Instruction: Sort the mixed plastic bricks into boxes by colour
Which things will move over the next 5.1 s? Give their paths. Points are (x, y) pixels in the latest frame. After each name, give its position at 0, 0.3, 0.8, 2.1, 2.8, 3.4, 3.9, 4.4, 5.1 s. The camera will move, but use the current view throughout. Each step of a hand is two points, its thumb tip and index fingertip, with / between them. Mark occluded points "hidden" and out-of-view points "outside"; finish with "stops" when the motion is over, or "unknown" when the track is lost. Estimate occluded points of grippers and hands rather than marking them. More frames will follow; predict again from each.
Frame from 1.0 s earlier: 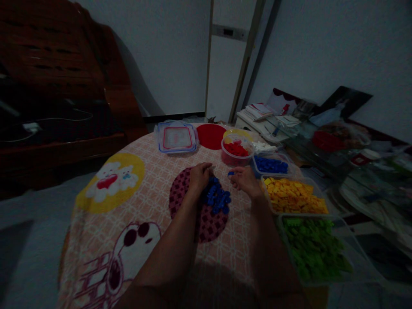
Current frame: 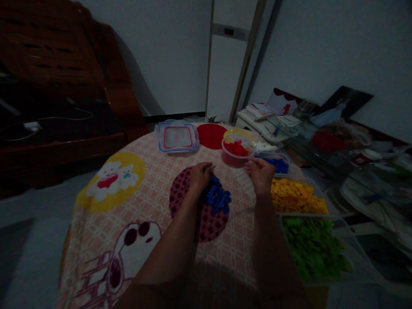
small blue brick: hidden hidden hidden hidden hidden hidden hidden (210, 180) (248, 161)
right hand: (249, 162)/(245, 160) (229, 185)/(228, 185) (228, 194)/(227, 193) (257, 161)/(256, 158) (217, 181)/(216, 180) (265, 162)/(271, 154) (215, 178)/(205, 172) (213, 183)/(207, 180) (252, 160)/(250, 158)

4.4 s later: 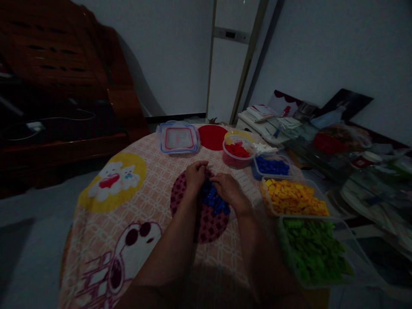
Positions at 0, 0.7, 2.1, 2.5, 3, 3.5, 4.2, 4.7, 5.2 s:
small blue brick: (210, 181) (249, 163) hidden hidden hidden hidden hidden hidden hidden
small blue brick: hidden hidden (228, 180) (229, 179) (243, 166) hidden hidden hidden hidden
left hand: (203, 168)/(208, 163) (203, 168)/(208, 163) (195, 165)/(196, 160) stops
right hand: (214, 184)/(208, 181) (253, 162)/(251, 159) (228, 183)/(224, 179) (229, 182)/(227, 179) (244, 169)/(243, 165) (237, 177)/(235, 173) (234, 183)/(232, 179) (261, 164)/(262, 157) (237, 186)/(233, 181)

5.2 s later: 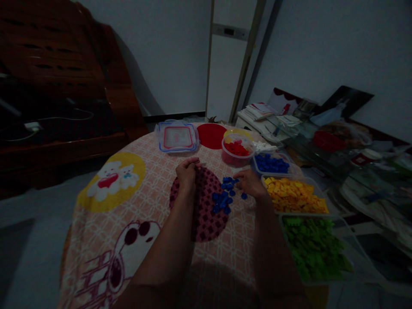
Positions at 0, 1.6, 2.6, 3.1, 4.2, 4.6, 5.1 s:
right hand: (236, 185)/(232, 180) (234, 186)/(235, 185) (238, 174)/(239, 174) (254, 165)/(253, 161) (260, 163)/(263, 158) (238, 168)/(235, 168) (224, 181)/(224, 181)

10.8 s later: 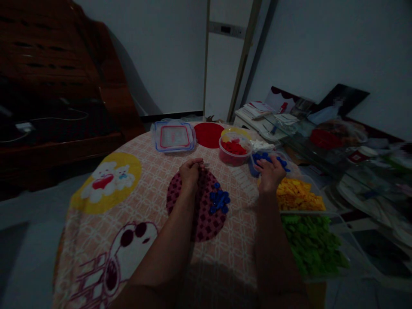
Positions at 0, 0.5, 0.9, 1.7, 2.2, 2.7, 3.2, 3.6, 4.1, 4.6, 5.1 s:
round blue piece: hidden hidden hidden (229, 191) (228, 188) (233, 183) hidden hidden hidden hidden hidden
left hand: (201, 164)/(202, 160) (200, 165)/(202, 161) (200, 165)/(202, 160) (200, 165)/(202, 160) (205, 168)/(208, 165) (216, 178)/(219, 175) (216, 175)/(219, 175) stops
right hand: (263, 159)/(268, 154) (232, 170)/(230, 171) (216, 188)/(215, 185) (224, 179)/(224, 178) (229, 186)/(228, 188) (234, 179)/(231, 179) (254, 163)/(254, 158) (228, 175)/(225, 175) (223, 183)/(223, 182) (258, 160)/(258, 161) (228, 181)/(226, 181)

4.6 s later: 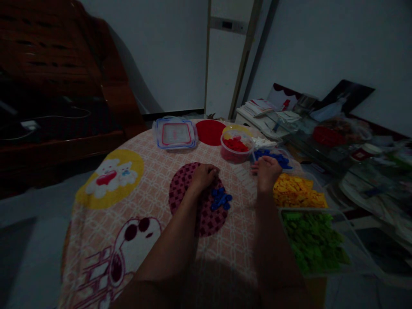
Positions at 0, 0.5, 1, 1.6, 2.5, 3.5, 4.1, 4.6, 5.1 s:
right hand: (259, 157)/(260, 158) (229, 178)/(228, 178) (224, 190)/(220, 192) (250, 161)/(252, 160) (214, 196)/(215, 193) (263, 160)/(269, 153) (262, 160)/(259, 152) (276, 158)/(270, 159) (272, 156)/(263, 156)

